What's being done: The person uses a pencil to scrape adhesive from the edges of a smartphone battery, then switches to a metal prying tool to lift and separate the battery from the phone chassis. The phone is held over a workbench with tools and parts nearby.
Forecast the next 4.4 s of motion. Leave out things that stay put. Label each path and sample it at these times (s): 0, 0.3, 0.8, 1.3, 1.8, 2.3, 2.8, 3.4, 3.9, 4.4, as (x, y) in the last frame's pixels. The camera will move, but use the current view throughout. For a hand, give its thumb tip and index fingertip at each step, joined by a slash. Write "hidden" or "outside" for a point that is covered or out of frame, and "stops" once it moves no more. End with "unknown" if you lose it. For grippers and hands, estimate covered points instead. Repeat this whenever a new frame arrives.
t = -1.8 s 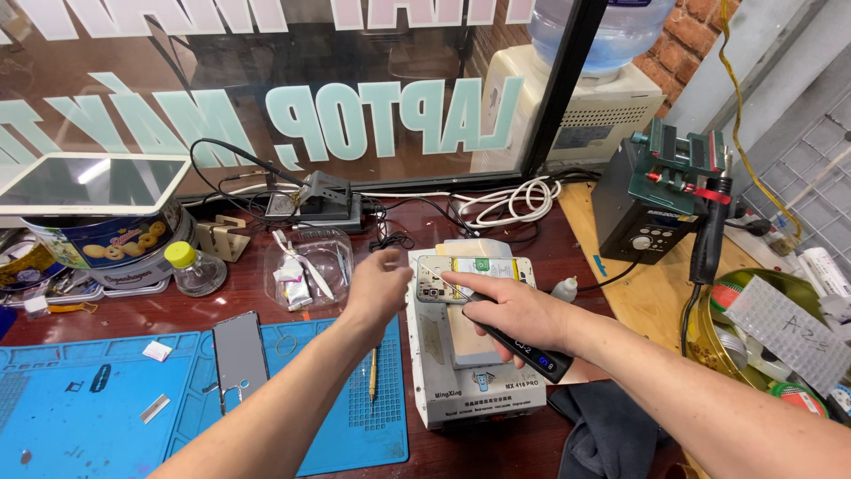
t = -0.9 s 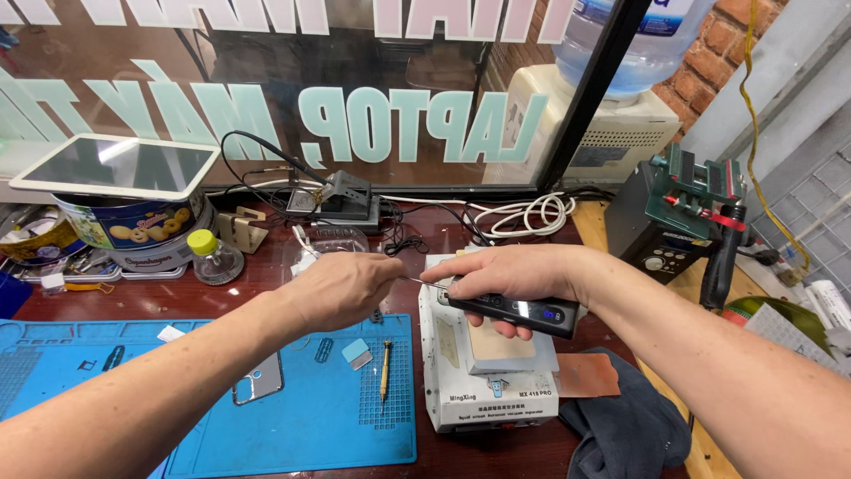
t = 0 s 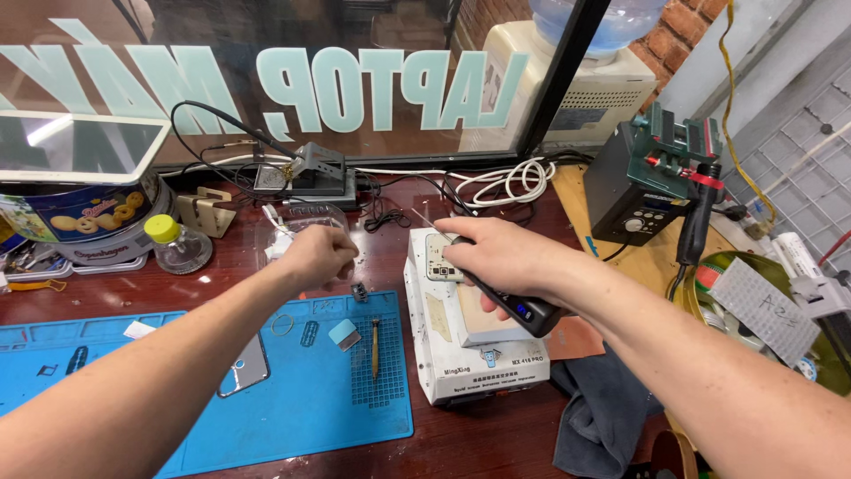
black electric glue remover tool with metal tip: (505, 294) (526, 313) (569, 328) (572, 340) (565, 334) (560, 325) (568, 326) (557, 332) (537, 334) (514, 336)
left hand: (353, 251)/(354, 258) (376, 280)/(362, 294) (386, 240)/(389, 217) (492, 304)/(472, 239) (481, 290)/(463, 244) (482, 286)/(455, 239) (478, 280)/(443, 238) stops
right hand: (441, 252)/(433, 225) (478, 263)/(474, 236) (545, 280)/(539, 255) (551, 291)/(548, 263) (545, 284)/(538, 256) (538, 275)/(531, 249) (545, 278)/(541, 252) (532, 281)/(527, 249) (515, 285)/(510, 249) (487, 285)/(482, 248)

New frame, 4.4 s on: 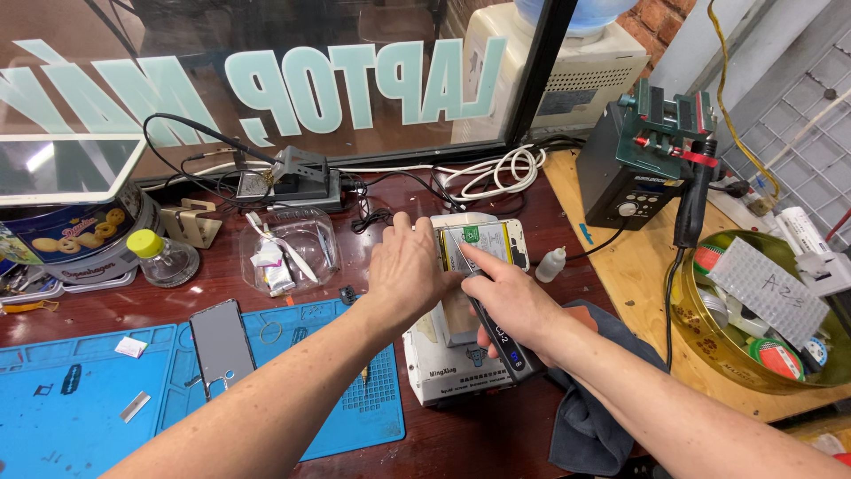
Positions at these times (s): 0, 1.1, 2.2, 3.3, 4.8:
opened white smartphone chassis with battery: (467, 249) (463, 247) (463, 253) (451, 289) (451, 286)
black electric glue remover tool with metal tip: (499, 335) (504, 331) (534, 343) (528, 332) (516, 315)
left hand: (460, 282)/(424, 237) (459, 283)/(421, 236) (433, 240)/(440, 242) (446, 280)/(431, 282) (444, 279)/(429, 282)
right hand: (468, 285)/(464, 246) (472, 282)/(468, 244) (514, 285)/(527, 249) (495, 291)/(487, 246) (487, 289)/(479, 247)

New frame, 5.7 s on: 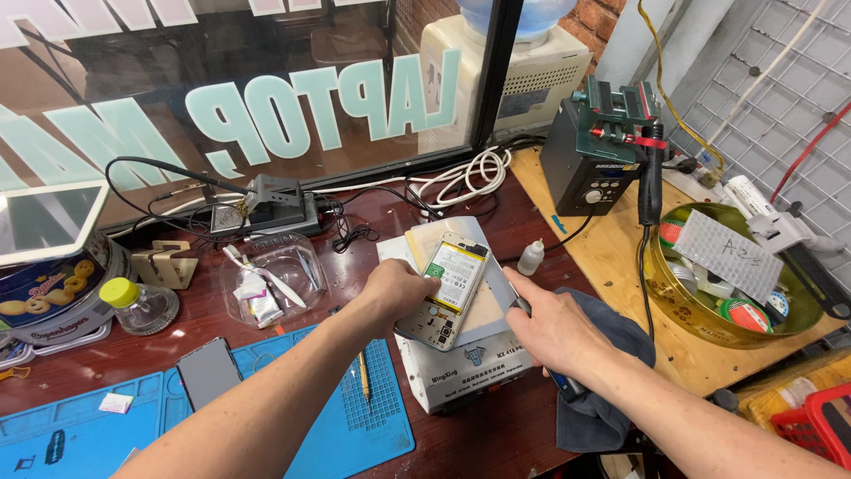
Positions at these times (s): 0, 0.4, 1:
right hand: (510, 308)/(506, 262) (512, 317)/(496, 263) (508, 300)/(525, 256)

